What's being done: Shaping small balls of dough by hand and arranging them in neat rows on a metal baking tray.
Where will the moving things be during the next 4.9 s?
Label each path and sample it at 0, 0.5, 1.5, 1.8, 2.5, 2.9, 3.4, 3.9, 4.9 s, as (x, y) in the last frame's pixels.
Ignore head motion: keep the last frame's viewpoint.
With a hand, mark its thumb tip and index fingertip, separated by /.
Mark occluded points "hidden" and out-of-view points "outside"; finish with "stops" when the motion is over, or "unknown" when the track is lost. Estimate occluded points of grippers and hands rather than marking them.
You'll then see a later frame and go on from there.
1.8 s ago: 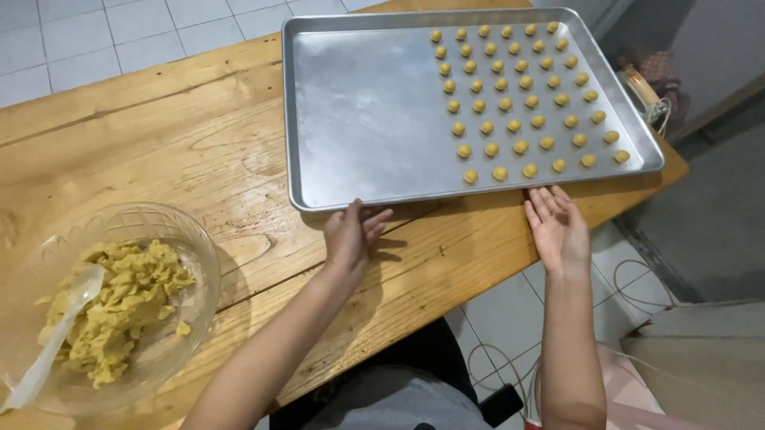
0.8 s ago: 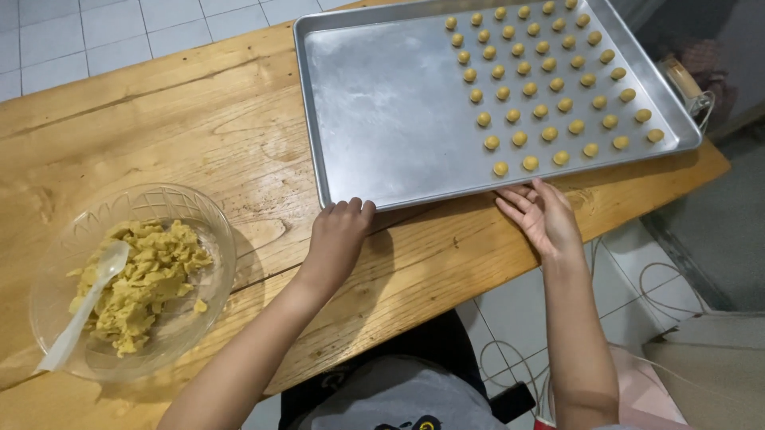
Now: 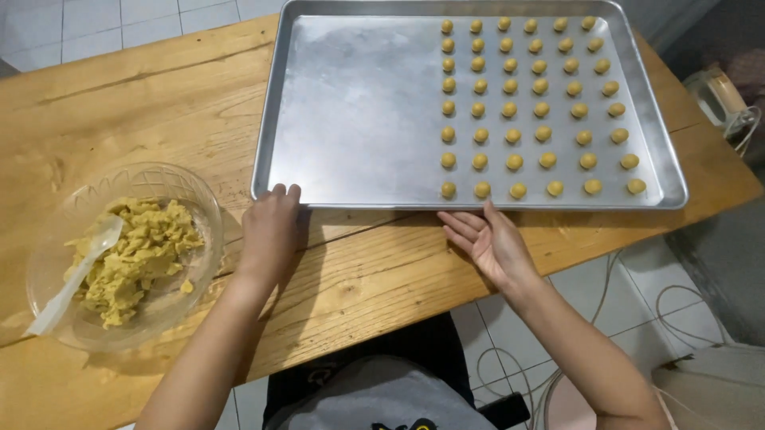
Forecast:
left hand: (287, 219)/(292, 208) (408, 176)/(424, 138) outside/(548, 4) outside/(543, 4) outside outside outside outside outside
right hand: (489, 201)/(476, 212) (511, 209)/(483, 212) outside outside outside outside (581, 12)/(570, 10) (565, 7)/outside outside

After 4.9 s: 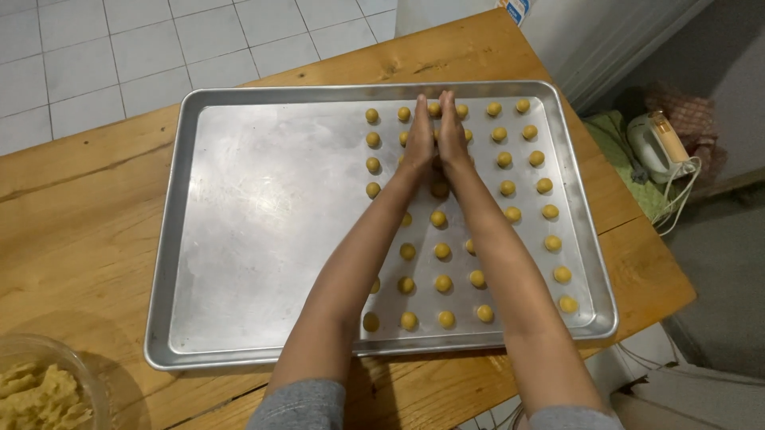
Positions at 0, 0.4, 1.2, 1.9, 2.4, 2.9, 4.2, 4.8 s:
left hand: (422, 92)/(426, 96) (426, 84)/(432, 90) (413, 156)/(416, 145) (418, 185)/(428, 169) (415, 194)/(425, 176) (440, 206)/(437, 191) (428, 241)/(432, 223) (426, 252)/(438, 231)
right hand: (456, 89)/(446, 86) (451, 90)/(441, 89) (467, 148)/(456, 134) (454, 170)/(456, 152) (492, 208)/(482, 179) (496, 224)/(481, 196) (460, 263)/(470, 225) (526, 260)/(512, 224)

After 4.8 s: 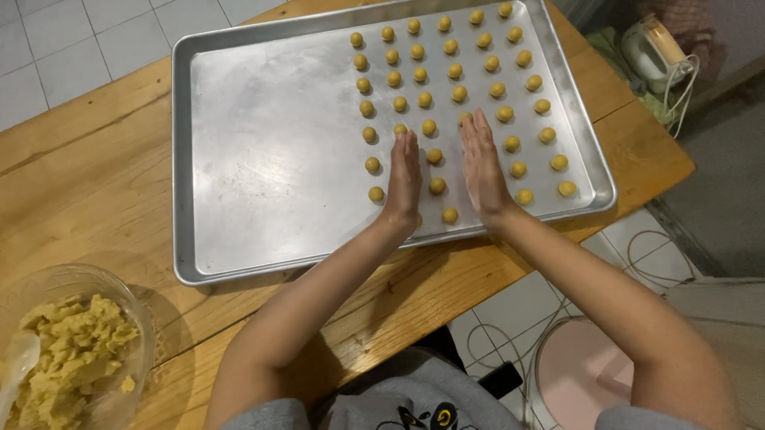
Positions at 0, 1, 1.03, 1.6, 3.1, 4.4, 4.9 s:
left hand: (392, 134)/(410, 130) (359, 101)/(365, 87) (350, 94)/(359, 78) (328, 8)/(345, 16) (317, 2)/(339, 6) (321, 46)/(348, 62) (328, 69)/(356, 73)
right hand: (486, 129)/(477, 110) (451, 154)/(452, 133) (456, 129)/(454, 107) outside outside (406, 55)/(400, 58) (401, 81)/(400, 78)

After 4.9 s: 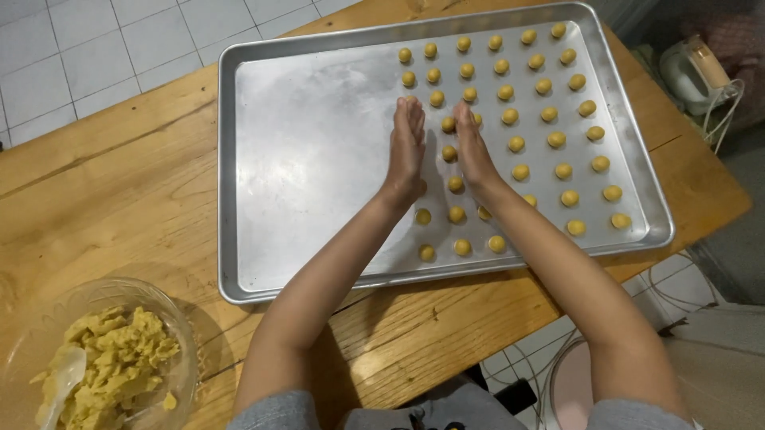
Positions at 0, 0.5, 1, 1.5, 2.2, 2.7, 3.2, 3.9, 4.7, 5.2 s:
yellow dough ball: (408, 79) (408, 79) (408, 79) (408, 79) (408, 79) (408, 79) (408, 79) (408, 79) (398, 72) (394, 72)
left hand: (396, 99)/(414, 99) (366, 105)/(379, 98) (374, 106)/(391, 102) (386, 121)/(411, 123) (407, 193)/(430, 184) (373, 185)/(400, 169) (354, 157)/(381, 143) (321, 90)/(344, 82) stops
right hand: (467, 112)/(458, 104) (464, 116)/(457, 107) (458, 116)/(456, 106) (515, 148)/(485, 137) (486, 221)/(473, 209) (473, 221)/(465, 211) (491, 197)/(476, 177) (420, 22)/(418, 24) (409, 23)/(405, 30) (403, 22)/(402, 27)

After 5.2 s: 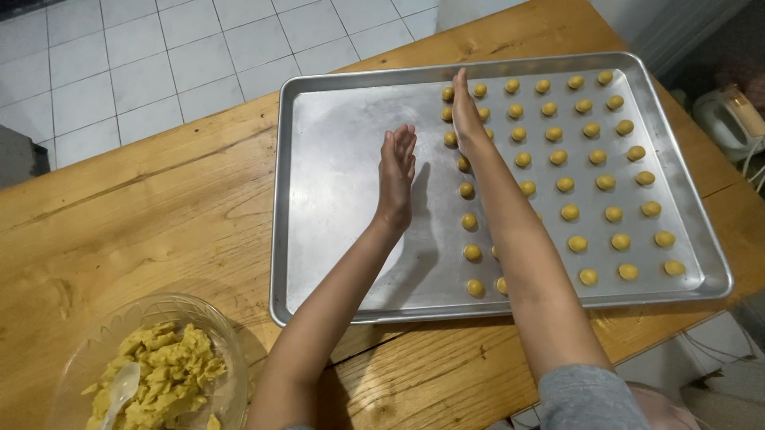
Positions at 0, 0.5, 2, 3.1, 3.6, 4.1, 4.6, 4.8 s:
left hand: (388, 135)/(407, 125) (444, 102)/(449, 89) (455, 112)/(441, 98) (453, 112)/(449, 104) (451, 114)/(452, 99) (443, 148)/(453, 133) (430, 163)/(426, 152) (425, 165)/(429, 160)
right hand: (465, 72)/(457, 73) (520, 58)/(497, 56) (511, 148)/(509, 135) (519, 145)/(517, 137) (516, 141)/(511, 132) (504, 145)/(495, 133) (504, 156)/(488, 140) (495, 158)/(481, 142)

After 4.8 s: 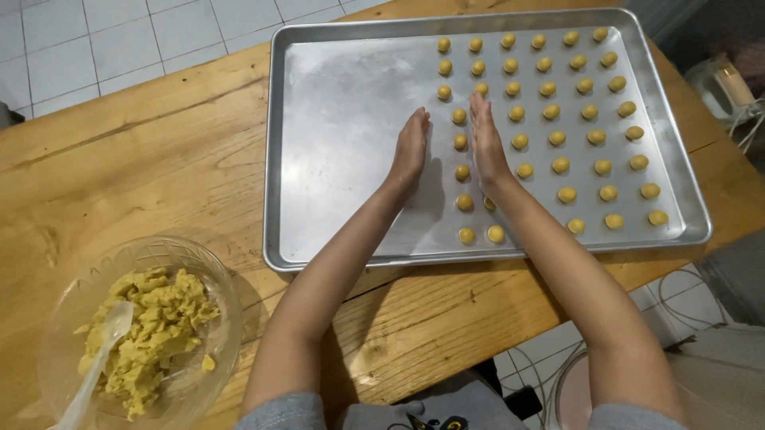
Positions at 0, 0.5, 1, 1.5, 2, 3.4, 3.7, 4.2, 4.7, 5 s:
left hand: (419, 110)/(423, 111) (419, 110)/(431, 114) (419, 108)/(435, 113) (424, 76)/(436, 81) (430, 76)/(443, 86) (456, 201)/(462, 180) (459, 213)/(473, 195) (453, 208)/(462, 193) (439, 180)/(458, 161) (453, 179)/(474, 166)
right hand: (489, 103)/(476, 92) (486, 107)/(471, 103) (479, 105)/(467, 101) (480, 101)/(468, 100) (502, 98)/(481, 95) (498, 157)/(485, 149) (480, 239)/(479, 223) (479, 246)/(479, 230) (470, 245)/(472, 224) (524, 204)/(517, 194)

